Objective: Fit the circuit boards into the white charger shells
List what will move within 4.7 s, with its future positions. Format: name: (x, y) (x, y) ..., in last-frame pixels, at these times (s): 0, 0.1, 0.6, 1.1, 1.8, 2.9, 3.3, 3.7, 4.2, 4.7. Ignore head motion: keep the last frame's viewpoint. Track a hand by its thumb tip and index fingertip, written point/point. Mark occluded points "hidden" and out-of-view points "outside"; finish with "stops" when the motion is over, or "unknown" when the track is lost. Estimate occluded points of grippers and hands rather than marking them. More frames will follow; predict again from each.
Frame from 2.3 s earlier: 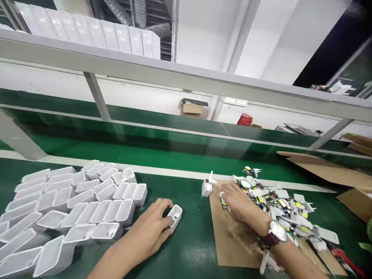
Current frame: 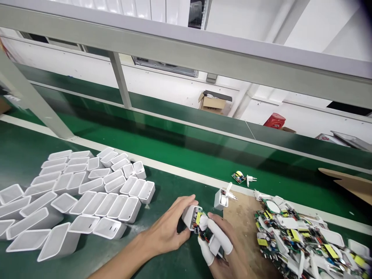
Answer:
white charger shell: (189, 217) (189, 217) (191, 220) (191, 219) (193, 217) (194, 222) (194, 222) (194, 222) (192, 228) (202, 226)
circuit board with plug cap: (199, 222) (199, 222) (200, 221) (201, 221) (193, 217) (192, 218) (194, 219) (192, 218) (193, 217) (202, 208)
circuit board with plug cap: (239, 177) (239, 177) (239, 177) (239, 177) (239, 177) (239, 177) (198, 166) (187, 202) (177, 202) (177, 202)
left hand: (188, 225)/(195, 196) (187, 225)/(196, 197) (187, 229)/(197, 198) (188, 229)/(198, 197) (191, 233)/(197, 197) (209, 182)/(213, 168) (201, 168)/(201, 161) (185, 197)/(191, 190) (195, 247)/(192, 197) (205, 245)/(208, 208)
right hand: (209, 238)/(210, 218) (209, 237)/(209, 218) (208, 237)/(209, 217) (209, 236)/(210, 214) (205, 237)/(202, 216) (201, 233)/(196, 219) (202, 234)/(200, 219) (210, 241)/(198, 230) (204, 235)/(199, 225) (212, 228)/(198, 222)

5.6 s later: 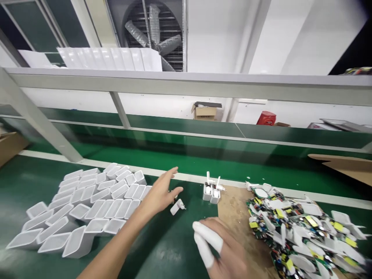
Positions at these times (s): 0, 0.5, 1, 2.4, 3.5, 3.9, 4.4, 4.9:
white charger shell: (148, 191) (148, 191) (148, 195) (183, 211) (183, 211) (183, 210) (186, 215) (189, 214)
circuit board with plug cap: (175, 203) (175, 203) (175, 203) (193, 211) (189, 208) (190, 208) (188, 213) (187, 213)
left hand: (181, 190)/(179, 170) (171, 227)/(177, 206) (146, 204)/(149, 198) (185, 222)/(183, 193) (185, 221)/(183, 192) (185, 221)/(184, 192) (187, 229)/(188, 195) (184, 219)/(181, 190)

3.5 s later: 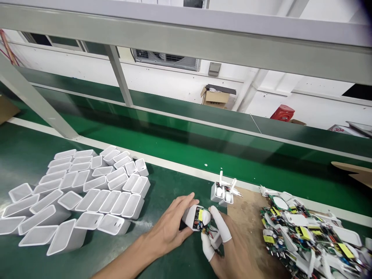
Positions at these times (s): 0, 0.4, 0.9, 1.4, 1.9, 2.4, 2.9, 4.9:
white charger shell: (191, 217) (191, 217) (195, 223) (200, 223) (195, 222) (199, 223) (196, 221) (207, 189)
circuit board with plug cap: (202, 219) (202, 217) (200, 226) (197, 220) (195, 217) (195, 220) (195, 213) (209, 185)
white charger shell: (66, 237) (66, 237) (66, 237) (66, 237) (66, 237) (66, 237) (66, 237) (143, 202)
left hand: (190, 225)/(193, 194) (191, 225)/(194, 194) (194, 235)/(199, 199) (193, 227)/(190, 190) (196, 237)/(187, 191) (189, 220)/(191, 196) (196, 239)/(188, 195) (132, 234)/(134, 227)
right hand: (212, 230)/(211, 205) (211, 231)/(211, 207) (211, 236)/(207, 216) (207, 233)/(196, 220) (210, 238)/(196, 224) (206, 232)/(198, 216) (205, 227)/(202, 214) (206, 266)/(194, 253)

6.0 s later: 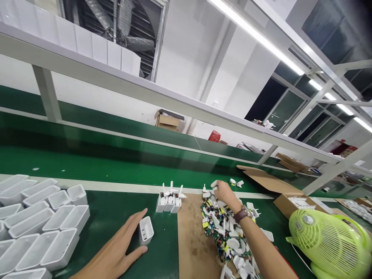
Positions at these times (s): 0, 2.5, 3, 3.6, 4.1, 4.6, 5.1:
circuit board with plug cap: (215, 188) (161, 244) (161, 244) (155, 243) (153, 235) stops
circuit board with plug cap: (234, 183) (207, 176) (201, 220) stops
right hand: (209, 190)/(210, 185) (207, 182)/(205, 178) (174, 251)/(173, 232) (167, 243)/(158, 228) (168, 237)/(162, 218) (167, 236)/(161, 215) (166, 236)/(162, 213)

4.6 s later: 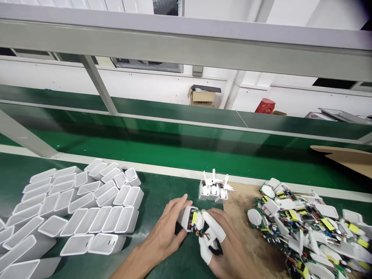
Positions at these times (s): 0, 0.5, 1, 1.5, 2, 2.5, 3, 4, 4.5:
white charger shell: (185, 218) (187, 218) (188, 219) (191, 223) (192, 223) (190, 223) (190, 222) (196, 234) (183, 204)
circuit board with plug cap: (196, 221) (198, 221) (199, 220) (198, 224) (191, 216) (186, 222) (185, 221) (184, 206) (183, 199)
left hand: (181, 224)/(186, 195) (182, 227)/(187, 196) (182, 228)/(188, 196) (187, 232)/(191, 199) (184, 221)/(186, 196) (187, 223)/(185, 197) (187, 225)/(182, 197) (202, 250)/(186, 213) (187, 211)/(180, 187)
right hand: (212, 235)/(203, 214) (212, 234)/(204, 210) (213, 234)/(207, 207) (207, 234)/(203, 211) (200, 233)/(188, 224) (201, 233)/(191, 222) (204, 236)/(191, 226) (203, 227)/(189, 230) (201, 238)/(193, 223)

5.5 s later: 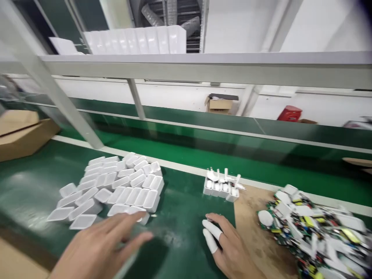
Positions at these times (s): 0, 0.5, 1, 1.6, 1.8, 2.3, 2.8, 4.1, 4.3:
white charger shell: (139, 215) (190, 222) (191, 208) (190, 206) (191, 204) (194, 209) (195, 211) (196, 213) (196, 214)
circuit board with plug cap: (266, 219) (265, 215) (230, 226) (209, 221) (210, 218) (206, 212) (204, 213) stops
right hand: (210, 234)/(203, 222) (272, 218)/(263, 206) (239, 226)/(228, 214) (220, 229)/(206, 208) (220, 225)/(210, 205) (216, 223)/(213, 202) (212, 228)/(210, 204) (214, 226)/(209, 204) (207, 228)/(207, 204)

